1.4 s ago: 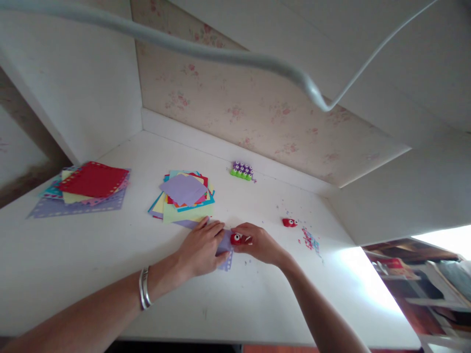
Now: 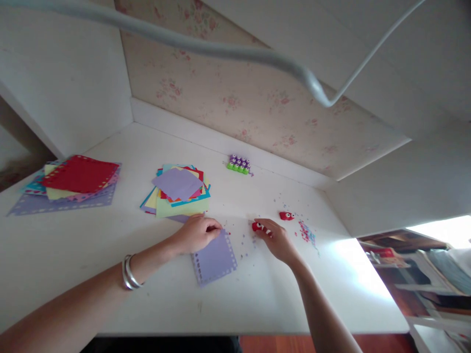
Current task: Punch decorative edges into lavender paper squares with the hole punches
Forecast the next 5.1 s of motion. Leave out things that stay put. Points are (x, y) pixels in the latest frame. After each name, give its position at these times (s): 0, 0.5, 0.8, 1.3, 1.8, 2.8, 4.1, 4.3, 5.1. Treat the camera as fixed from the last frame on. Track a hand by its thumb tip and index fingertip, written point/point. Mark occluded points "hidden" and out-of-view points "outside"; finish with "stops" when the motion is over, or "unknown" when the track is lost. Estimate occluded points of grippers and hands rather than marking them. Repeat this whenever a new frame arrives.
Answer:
lavender paper square with punched edges: (213, 256) (222, 255) (221, 255) (221, 255) (219, 254) (220, 253) (232, 244) stops
red hole punch: (257, 227) (264, 221) (264, 221) (264, 221) (264, 221) (264, 221) (267, 219) (271, 221) (282, 215)
left hand: (221, 231)/(223, 233) (226, 231)/(224, 234) (226, 230)/(224, 235) (226, 230)/(224, 235) (226, 230)/(225, 233) (224, 225)/(226, 233) (224, 250)/(229, 249) (224, 246)/(231, 245) (221, 244)/(223, 245)
right hand: (259, 229)/(254, 222) (232, 235)/(226, 229) (230, 235)/(224, 231) (229, 235)/(224, 232) (229, 235)/(224, 236) (236, 228)/(232, 229) (272, 224)/(266, 218) (274, 221)/(269, 222) (280, 224)/(274, 220)

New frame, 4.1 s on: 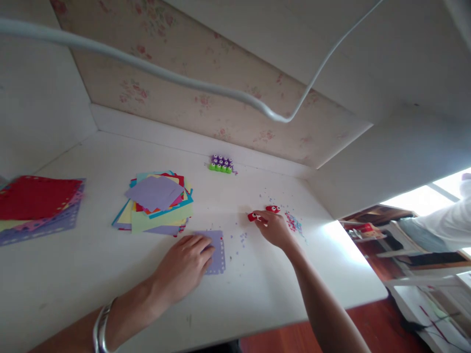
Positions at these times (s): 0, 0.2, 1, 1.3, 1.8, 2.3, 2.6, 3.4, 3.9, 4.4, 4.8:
red hole punch: (252, 217) (257, 218) (268, 210) (268, 210) (268, 210) (268, 210) (268, 210) (268, 210) (268, 211) (268, 212) (265, 214)
left hand: (210, 257)/(216, 254) (210, 252)/(218, 250) (206, 251)/(209, 251) (196, 260)/(197, 258) (192, 256)/(195, 259) (202, 261)/(206, 256) (200, 261)/(205, 258) (201, 261)/(207, 256) (200, 259)/(207, 256) (200, 260)/(207, 256) (201, 261)/(210, 253)
right hand: (258, 220)/(251, 216) (260, 217)/(255, 219) (265, 220)/(259, 217) (215, 244)/(209, 230) (289, 225)/(281, 224) (240, 215)/(233, 209) (261, 215)/(261, 212) (290, 218)/(286, 221) (274, 219)/(265, 205) (273, 217)/(264, 212) (275, 215)/(266, 203)

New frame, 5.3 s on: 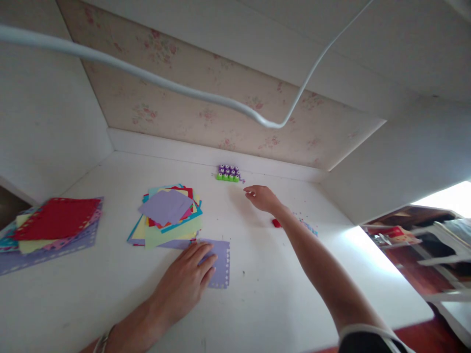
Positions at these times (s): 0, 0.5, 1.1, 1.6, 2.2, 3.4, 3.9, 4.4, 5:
lavender paper square with punched edges: (216, 264) (216, 264) (216, 264) (208, 265) (206, 265) (208, 269) (207, 268) (206, 270) (211, 271)
green hole punch: (236, 179) (236, 179) (234, 219) (228, 237) (226, 240) (224, 240) (223, 240) (221, 243) (219, 246)
left hand: (211, 268)/(218, 259) (209, 266)/(215, 258) (218, 251)/(219, 238) (213, 249)/(214, 247) (214, 246)/(215, 249) (212, 241)/(212, 254) (211, 239)/(205, 255) (214, 240)/(209, 256) (213, 245)/(215, 241)
right hand: (248, 194)/(243, 191) (242, 182)/(236, 174) (236, 221)/(236, 216) (231, 242)/(230, 233) (228, 246)/(227, 236) (228, 246)/(226, 237) (228, 247)/(227, 238) (226, 249)/(223, 240) (227, 245)/(220, 242)

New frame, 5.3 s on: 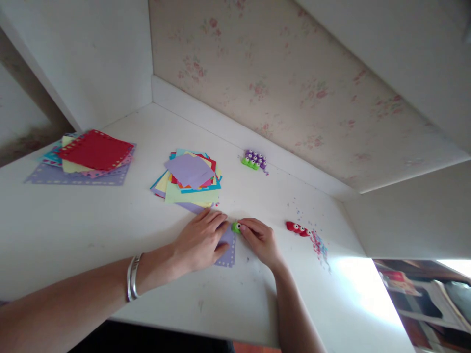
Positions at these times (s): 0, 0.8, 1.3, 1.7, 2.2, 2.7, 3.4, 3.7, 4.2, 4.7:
lavender paper square with punched edges: (224, 245) (224, 244) (226, 244) (225, 245) (226, 244) (228, 242) (233, 241) (231, 238) (228, 237) (224, 238)
green hole punch: (236, 227) (235, 229) (236, 228) (236, 229) (250, 232) (297, 212) (311, 223) stops
green hole punch: (255, 167) (255, 167) (255, 167) (255, 167) (255, 167) (255, 167) (255, 167) (255, 167) (258, 165) (257, 190)
left hand: (229, 243)/(232, 226) (228, 245)/(233, 225) (228, 243)/(232, 227) (228, 243)/(233, 227) (228, 243)/(233, 227) (228, 241)/(230, 234) (229, 240)/(235, 236) (228, 239)/(237, 237) (227, 234)/(229, 219) (221, 235)/(229, 217)
right hand: (242, 227)/(236, 224) (236, 226)/(235, 226) (236, 226)/(239, 228) (239, 226)/(237, 226) (250, 225)/(249, 224) (296, 217)/(291, 208) (314, 228)/(307, 221) (317, 216)/(307, 208) (258, 169)/(256, 160) (258, 191)/(258, 186)

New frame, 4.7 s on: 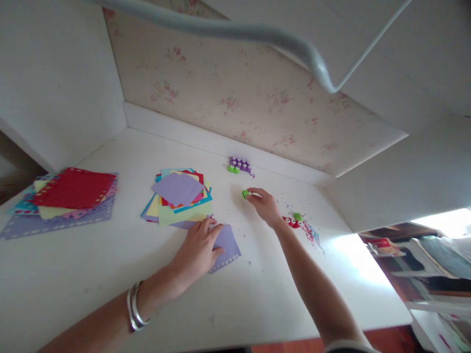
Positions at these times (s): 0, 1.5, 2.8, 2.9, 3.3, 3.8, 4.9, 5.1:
green hole punch: (247, 194) (246, 230) (244, 235) (243, 236) (241, 241) (238, 244) (240, 249) (239, 249)
left hand: (219, 246)/(224, 227) (227, 236)/(222, 243) (227, 239)/(225, 242) (227, 239)/(225, 243) (225, 238)/(224, 242) (226, 236)/(232, 226) (227, 249)/(231, 237) (227, 249)/(232, 238)
right hand: (247, 195)/(246, 191) (249, 236)/(249, 227) (244, 242)/(244, 233) (243, 243)/(244, 234) (240, 248)/(241, 239) (244, 241)/(238, 238) (243, 245)/(241, 250) (242, 245)/(241, 250)

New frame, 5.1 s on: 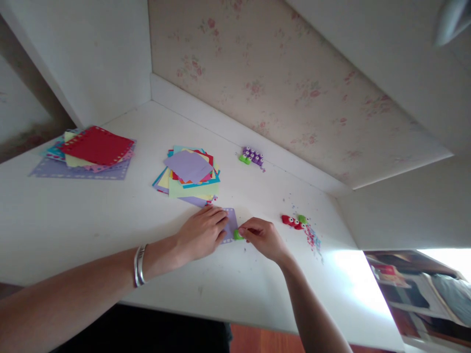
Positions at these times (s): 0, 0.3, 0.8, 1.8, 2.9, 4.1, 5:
green hole punch: (238, 234) (237, 234) (235, 235) (251, 234) (302, 215) hidden (300, 211)
green hole punch: (247, 161) (247, 161) (247, 161) (247, 161) (247, 161) (247, 161) (247, 207)
left hand: (226, 231)/(232, 222) (226, 231)/(232, 222) (226, 230)/(232, 222) (226, 233)/(231, 226) (227, 232)/(234, 227) (226, 227)/(232, 224) (222, 219)/(222, 217)
right hand: (242, 230)/(240, 235) (241, 230)/(239, 236) (239, 231)/(238, 235) (253, 231)/(250, 228) (305, 216)/(298, 214) (283, 190)/(273, 179) (250, 210)/(249, 202)

